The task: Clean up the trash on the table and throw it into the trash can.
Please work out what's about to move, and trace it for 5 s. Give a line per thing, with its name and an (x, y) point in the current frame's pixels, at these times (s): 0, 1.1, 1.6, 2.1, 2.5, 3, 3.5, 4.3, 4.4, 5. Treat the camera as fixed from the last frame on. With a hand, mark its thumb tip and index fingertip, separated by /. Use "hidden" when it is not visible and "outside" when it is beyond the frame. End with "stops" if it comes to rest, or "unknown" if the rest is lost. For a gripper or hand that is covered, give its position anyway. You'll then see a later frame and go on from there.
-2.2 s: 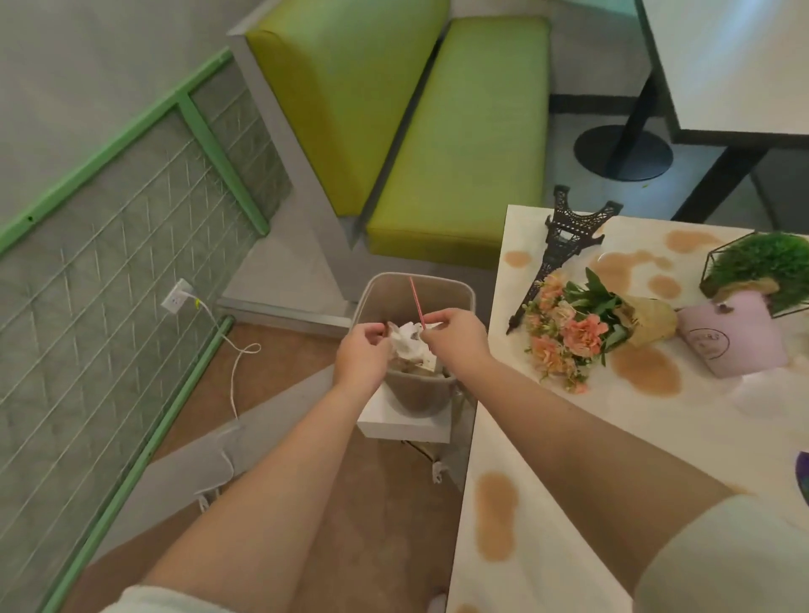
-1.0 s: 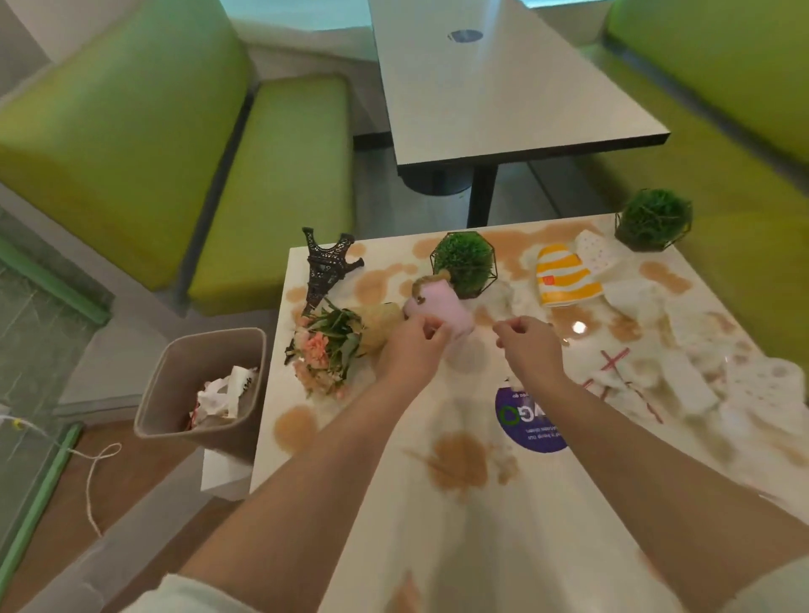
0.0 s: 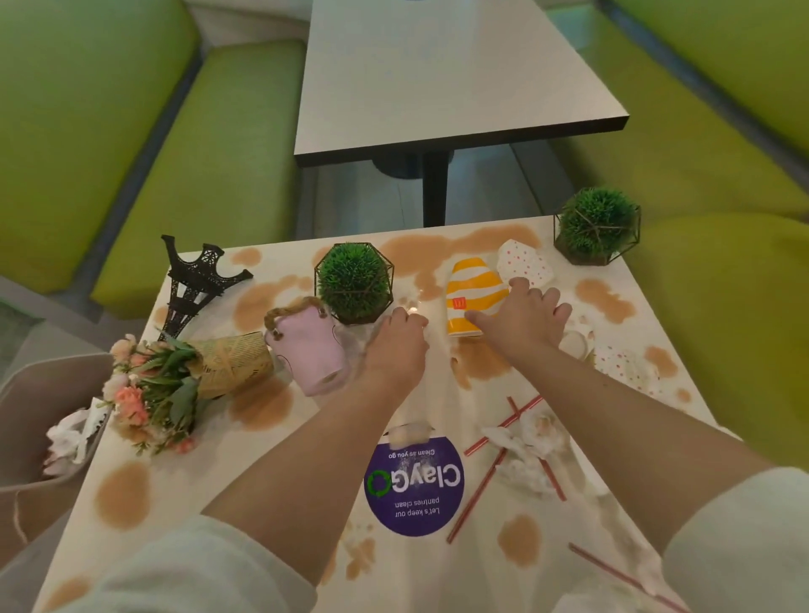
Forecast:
flattened orange striped paper cup: (474, 296) (395, 272) (134, 300) (89, 383) (84, 405) (77, 411) stops
small crumpled white tissue: hidden (302, 301) (4, 363) (3, 459) hidden hidden hidden hidden hidden hidden
left hand: (421, 337)/(422, 314) (299, 302)/(294, 289) outside outside outside outside/(14, 457) (207, 555)/(226, 537) outside outside outside
right hand: (469, 305)/(517, 284) (391, 291)/(404, 284) (57, 343)/(92, 327) (8, 416)/(37, 400) (18, 442)/(46, 421) (35, 463)/(38, 451) (277, 592)/(271, 562) outside outside outside

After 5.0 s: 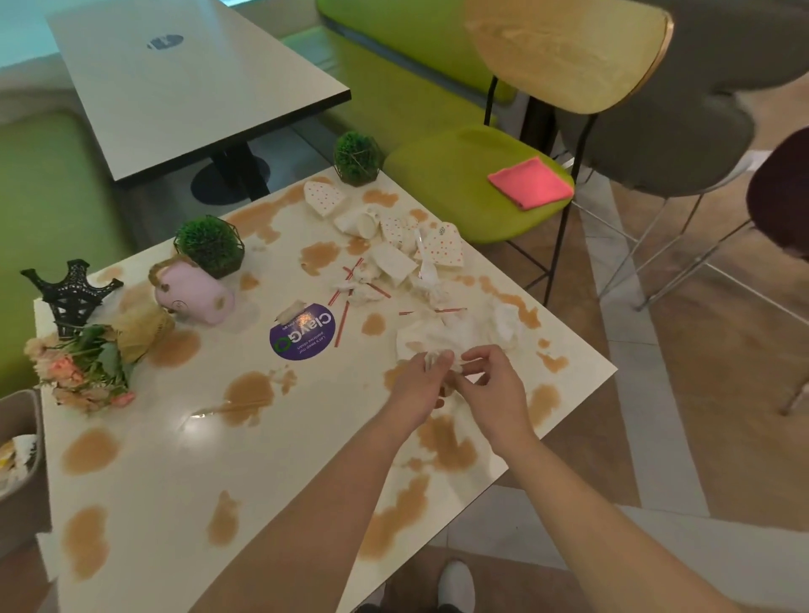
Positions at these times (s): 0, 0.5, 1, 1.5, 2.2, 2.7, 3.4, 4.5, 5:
small crumpled white tissue: (439, 364) (408, 367) (216, 418) outside outside hidden hidden hidden hidden
flat white napkin: (481, 378) (483, 377) (329, 367) (46, 438) outside outside stops
wrinkled white napkin: (436, 336) (436, 336) (436, 336) (436, 336) (436, 336) (436, 336) (436, 336) (463, 339) (463, 338)
crumpled white tissue wad: (502, 322) (502, 322) (502, 322) (502, 322) (502, 322) (502, 322) (502, 322) (501, 334) (505, 341)
left hand: (448, 347)/(444, 358) (424, 370)/(421, 376) (266, 372)/(269, 384) outside outside outside (276, 384)/(280, 386) (475, 351)/(460, 312) (456, 322)/(455, 323)
right hand: (449, 370)/(461, 358) (487, 393)/(509, 373) (345, 363)/(359, 345) (64, 434)/(86, 417) outside (5, 449)/(3, 445) (317, 381)/(309, 378) (509, 340)/(501, 312) (502, 345)/(500, 340)

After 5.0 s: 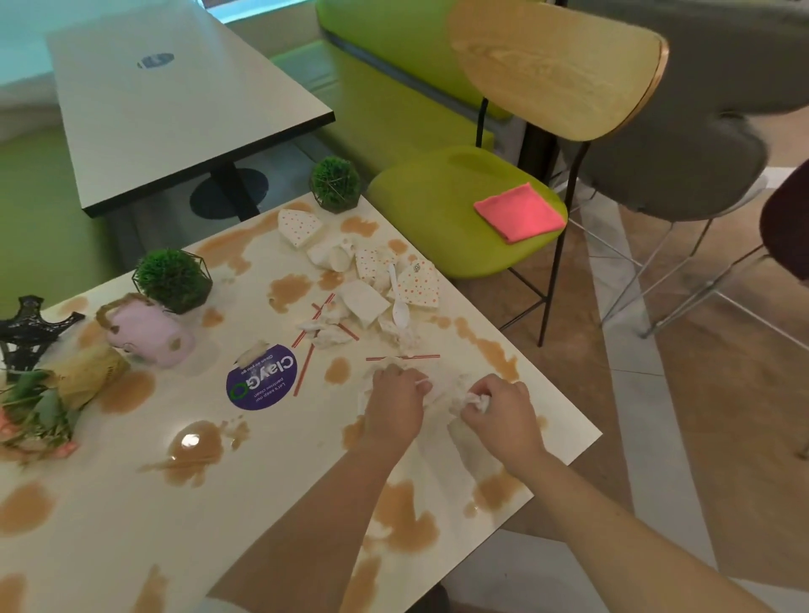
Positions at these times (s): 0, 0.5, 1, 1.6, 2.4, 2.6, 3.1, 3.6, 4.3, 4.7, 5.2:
wrinkled white napkin: (435, 387) (345, 386) (82, 463) outside outside outside outside outside hidden hidden hidden
crumpled white tissue wad: (474, 401) (369, 392) (58, 474) outside outside hidden hidden hidden hidden hidden hidden
flat white napkin: hidden (369, 406) (369, 406) (369, 406) (369, 406) (369, 406) (369, 406) (369, 406) (386, 393) (354, 356) (329, 367)
small crumpled white tissue: (407, 340) (407, 340) (407, 340) (407, 340) (407, 340) (407, 340) (407, 340) (407, 340) (407, 340) (407, 340) (375, 351)
left hand: (422, 376)/(423, 374) (294, 384)/(305, 383) (32, 481)/(21, 479) outside outside outside (151, 444)/(157, 449) (331, 413)/(330, 407) (373, 368)/(370, 351) (330, 358)/(331, 326) (306, 374)/(293, 337)
right hand: (470, 405)/(469, 399) (368, 390)/(368, 373) (79, 463)/(88, 445) outside outside outside (225, 440)/(210, 440) (386, 409)/(373, 402) (411, 390)/(401, 381) (409, 350)/(390, 318) (368, 353)/(375, 360)

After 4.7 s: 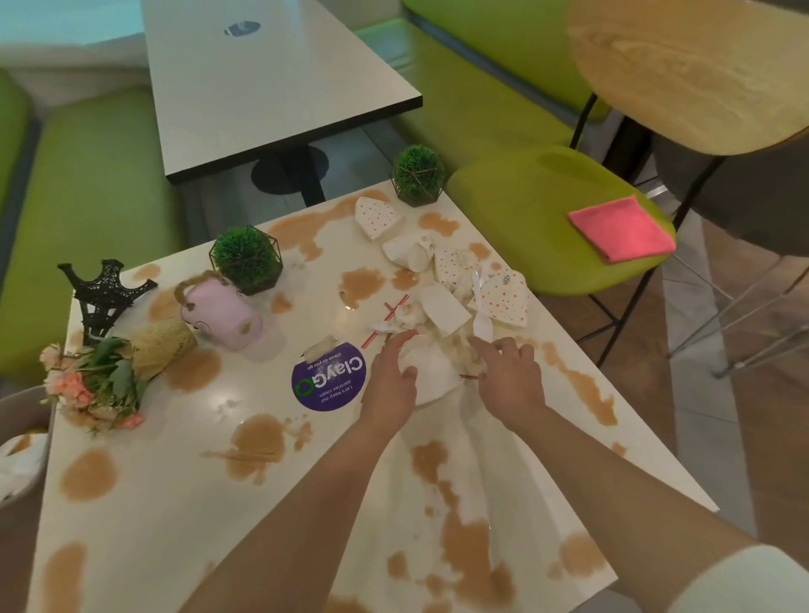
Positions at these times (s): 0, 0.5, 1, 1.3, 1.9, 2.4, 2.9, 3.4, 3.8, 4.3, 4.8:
flat white napkin: (430, 369) (402, 377) (292, 431) (138, 449) outside outside outside stops
small crumpled white tissue: (470, 358) (461, 371) (327, 418) (161, 436) (23, 440) (16, 415) (41, 425) stops
left hand: (407, 369)/(411, 333) (382, 384)/(372, 341) (250, 450)/(224, 421) (61, 475)/(33, 459) outside outside (9, 446)/(19, 443) (288, 427)/(291, 430) (388, 410)/(389, 407) (406, 348)/(386, 318) (404, 341)/(393, 327)
right hand: (492, 371)/(473, 333) (454, 372)/(461, 381) (306, 438)/(317, 426) (112, 469)/(142, 438) outside outside (76, 443)/(63, 443) (349, 439)/(337, 434) (460, 417)/(452, 411) (456, 344)/(457, 334) (433, 332)/(441, 311)

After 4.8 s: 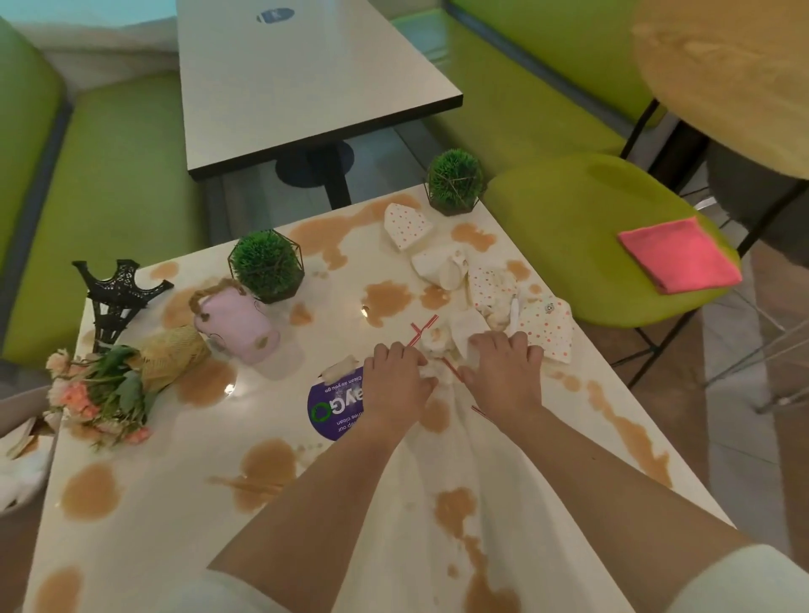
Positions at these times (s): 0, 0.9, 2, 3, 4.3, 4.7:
folded white napkin: (468, 329) (451, 354) (20, 465) outside stops
small crumpled white tissue: (427, 367) (385, 382) outside hidden hidden hidden
stained crumpled white tissue: (436, 337) (436, 337) (436, 337) (436, 337) (436, 337) (427, 356)
left hand: (432, 369)/(420, 351) (371, 400)/(366, 381) outside outside (385, 430)/(382, 431) (383, 428)/(377, 433)
right hand: (464, 361)/(474, 338) (480, 364)/(472, 377) outside (9, 475)/(18, 470) (469, 428)/(465, 417) (443, 368)/(444, 359)

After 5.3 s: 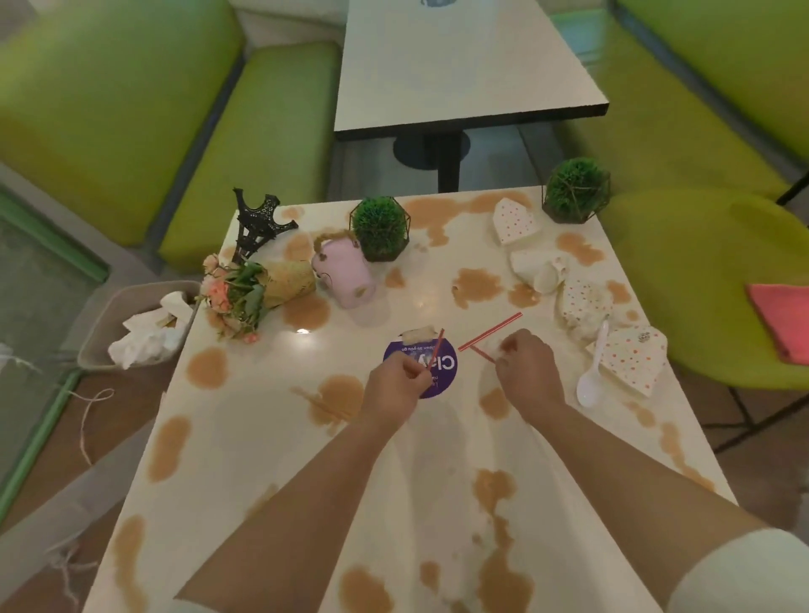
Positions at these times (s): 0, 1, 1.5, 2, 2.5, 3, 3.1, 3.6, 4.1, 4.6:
stained crumpled white tissue: hidden (176, 336) (152, 320) (143, 322) (157, 327) stops
red straw: (437, 349) (141, 333) (134, 335) (138, 319) (138, 319) (138, 319) (138, 319) hidden hidden hidden
red straw: (490, 331) (490, 331) (490, 331) (490, 331) (490, 331) (490, 331) (490, 331) (490, 331) (493, 330) (462, 302)
red straw: (489, 358) (489, 358) (489, 358) (489, 358) (489, 358) (489, 358) (489, 358) (507, 362) (527, 327) (508, 331)
left hand: (425, 375)/(424, 376) (107, 378)/(103, 365) (76, 347)/(76, 342) (78, 333)/(88, 330) (212, 317)/(218, 318) (386, 337)/(388, 341) (409, 343)/(409, 344) (456, 345)/(457, 346) (477, 334)/(464, 333) (451, 324)/(450, 316)
right hand: (505, 357)/(504, 346) (151, 346)/(158, 334) (120, 321)/(124, 310) (122, 316)/(125, 310) (247, 322)/(248, 324) (441, 348)/(449, 360) (474, 352)/(478, 365) (518, 379)/(533, 387) (528, 351)/(536, 356) (503, 341)/(506, 346)

